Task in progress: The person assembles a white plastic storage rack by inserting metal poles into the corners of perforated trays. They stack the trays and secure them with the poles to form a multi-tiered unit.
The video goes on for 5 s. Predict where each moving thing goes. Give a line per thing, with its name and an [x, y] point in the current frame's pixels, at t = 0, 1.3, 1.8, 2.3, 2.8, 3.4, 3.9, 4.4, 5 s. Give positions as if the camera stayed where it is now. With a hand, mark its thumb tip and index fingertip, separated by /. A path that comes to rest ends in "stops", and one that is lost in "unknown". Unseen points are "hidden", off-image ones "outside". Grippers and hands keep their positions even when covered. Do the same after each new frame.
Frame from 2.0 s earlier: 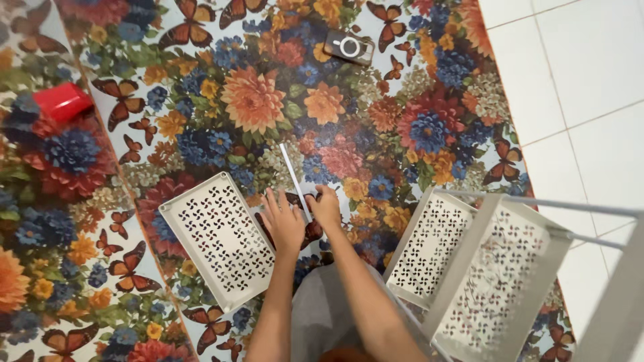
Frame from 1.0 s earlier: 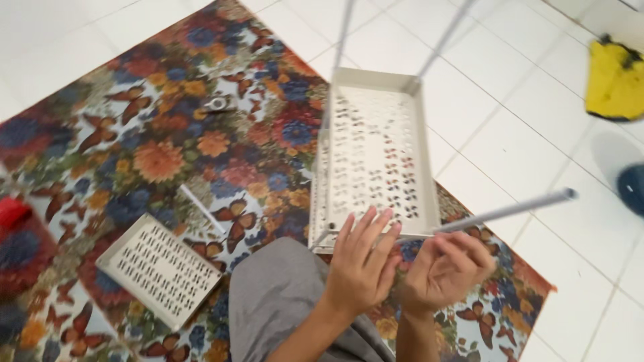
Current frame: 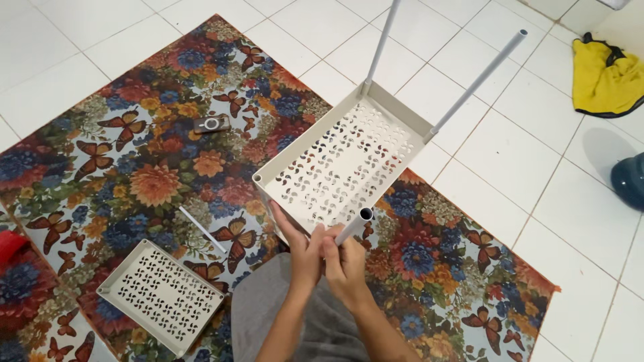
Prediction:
white perforated plastic tray: [342, 161] [350, 171] [354, 160] [354, 160] [354, 160] [354, 160] [354, 160] [338, 155] [347, 159]
white tiered storage rack: [322, 206] [325, 211] [298, 198] [298, 198] [298, 198] [298, 198] [298, 198] [327, 227] [319, 222]
gray metal pole: [202, 229] [202, 229] [202, 229] [222, 235] [218, 234] [201, 231] stops
gray metal pole: [351, 227] [273, 179] [211, 216] [228, 222] [222, 231] [205, 227] stops
left hand: [321, 225]/[275, 200] [290, 236]/[274, 218] [217, 251]/[208, 241] [232, 251]/[225, 243] [231, 254]/[222, 243] [269, 240]/[251, 215] [347, 239]/[329, 211] [324, 231]/[319, 209] [276, 216]/[286, 204]
right hand: [328, 238]/[323, 243] [297, 240]/[283, 248] [231, 237]/[230, 229] [239, 235]/[239, 228] [242, 239]/[242, 226] [264, 232]/[260, 211] [342, 216]/[339, 208] [349, 210]/[351, 191] [325, 205]/[324, 196]

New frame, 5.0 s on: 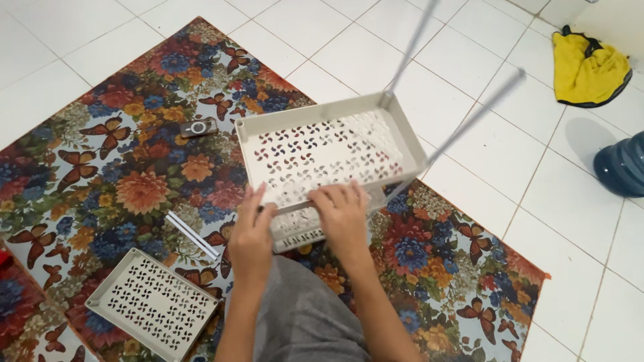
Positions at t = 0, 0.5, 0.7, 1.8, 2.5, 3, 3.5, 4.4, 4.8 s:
white perforated plastic tray: [330, 156] [337, 162] [333, 160] [305, 161] [309, 165] [319, 155] stops
white tiered storage rack: [307, 221] [304, 220] [300, 216] [269, 210] [274, 214] [288, 208] stops
gray metal pole: [476, 117] [482, 190] [477, 185] [371, 227] [378, 220] [343, 173] [220, 231] [226, 230] [211, 218]
left hand: [262, 217]/[271, 204] [335, 216]/[350, 198] [364, 230]/[378, 211] [350, 244]/[341, 246] [351, 236]/[345, 244] [292, 246]/[264, 219] [231, 259]/[221, 256] [214, 241]/[199, 238] [183, 226]/[168, 215]
right hand: [310, 203]/[308, 194] [421, 210]/[422, 213] [422, 207]/[460, 208] [340, 226]/[340, 252] [346, 229]/[345, 244] [311, 226]/[307, 222] [230, 252]/[232, 244] [234, 234]/[243, 226] [193, 202]/[194, 192]

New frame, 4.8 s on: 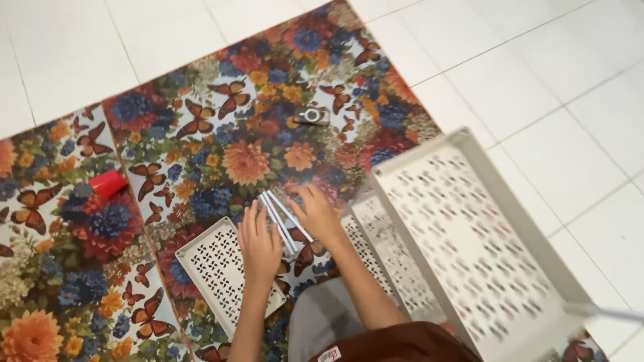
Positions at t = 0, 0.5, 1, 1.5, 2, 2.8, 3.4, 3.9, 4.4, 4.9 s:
white perforated plastic tray: [473, 246] [473, 246] [454, 201] [438, 176] [458, 195] [456, 203] [477, 199] stops
white tiered storage rack: [387, 256] [387, 256] [395, 235] [412, 263] [383, 263] [370, 264] [400, 241] stops
gray metal pole: [609, 313] [609, 313] [609, 313] [545, 241] [553, 281] outside [303, 216] [290, 213] [297, 213] [302, 194]
left hand: [275, 225]/[264, 209] [452, 306]/[450, 273] [470, 288]/[477, 277] [422, 258]/[432, 246] [485, 298]/[479, 282] [492, 312]/[456, 303] [311, 252]/[294, 237] [290, 249]/[277, 240] [285, 237]/[271, 231] [292, 226]/[282, 217]
right hand: [290, 202]/[293, 192] [464, 306]/[471, 289] [541, 264]/[550, 254] [483, 251]/[499, 240] [505, 262]/[495, 292] [551, 309]/[533, 335] [329, 263]/[314, 255] [297, 243]/[300, 236] [300, 241]/[304, 230] [297, 223]/[299, 214]

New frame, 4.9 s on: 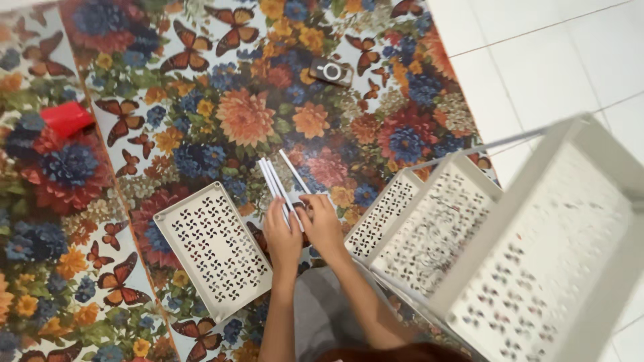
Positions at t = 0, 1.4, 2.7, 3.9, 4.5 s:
white perforated plastic tray: [548, 251] [518, 237] [511, 220] [539, 243] [502, 227]
white tiered storage rack: [428, 229] [400, 297] [399, 283] [429, 287] [414, 265]
left hand: [292, 211]/[281, 198] [394, 265]/[391, 262] outside [468, 290]/[468, 288] outside/[554, 358]
right hand: [299, 209]/[303, 198] [451, 344]/[473, 360] [472, 307]/[448, 303] [495, 291]/[510, 288] [524, 339]/[576, 356]

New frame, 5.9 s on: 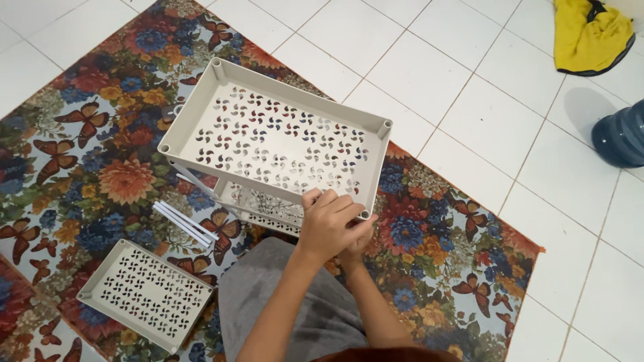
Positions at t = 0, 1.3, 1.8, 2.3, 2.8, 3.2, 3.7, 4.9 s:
white perforated plastic tray: [280, 139] [311, 122] [298, 129] [302, 133] [302, 133] [360, 187] [281, 159] outside
white tiered storage rack: [262, 206] [333, 219] [277, 219] [273, 224] [275, 225] [307, 157] hidden [312, 167]
left hand: [374, 217]/[359, 213] [300, 219]/[304, 211] [347, 212]/[341, 209] [363, 205]/[343, 217] [361, 207]/[343, 222] [393, 223]/[364, 240] [349, 277]/[304, 283] outside
right hand: [349, 219]/[342, 212] [383, 190]/[382, 172] [342, 215]/[341, 202] [331, 219]/[339, 205] [344, 219]/[340, 203] [374, 221]/[362, 203] [370, 213]/[349, 184] [179, 352]/[167, 331]

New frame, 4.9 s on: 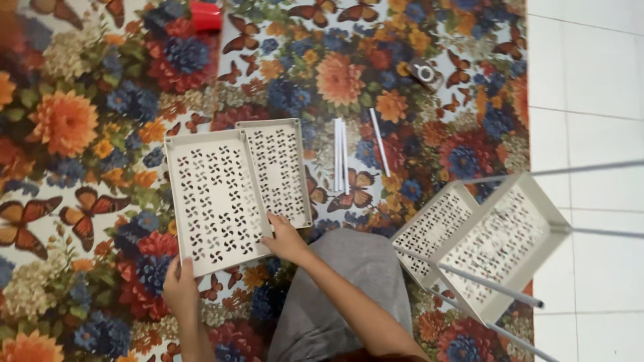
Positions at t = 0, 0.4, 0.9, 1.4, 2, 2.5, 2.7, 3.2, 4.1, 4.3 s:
white perforated plastic tray: [218, 201] [194, 201] [202, 194] [210, 170] stops
white tiered storage rack: [493, 246] [493, 246] [493, 246] [493, 246] [496, 236] [490, 236] [487, 235] [486, 230] [485, 223] [479, 216]
left hand: [187, 259]/[184, 255] [176, 253]/[175, 251] [190, 241]/[177, 241] [324, 226]/[325, 222] [448, 271]/[459, 247] [446, 255]/[452, 248] [439, 258]/[451, 251] [443, 267]/[449, 255] [441, 244]/[436, 217] [454, 265]/[430, 229]
right hand: [263, 241]/[267, 214] [237, 241]/[241, 217] [247, 245]/[242, 227] [358, 229]/[356, 212] [465, 267]/[479, 266] [451, 243]/[438, 249] [451, 242]/[432, 248] [448, 254]/[438, 271] [459, 297]/[467, 302] [471, 282]/[472, 287]

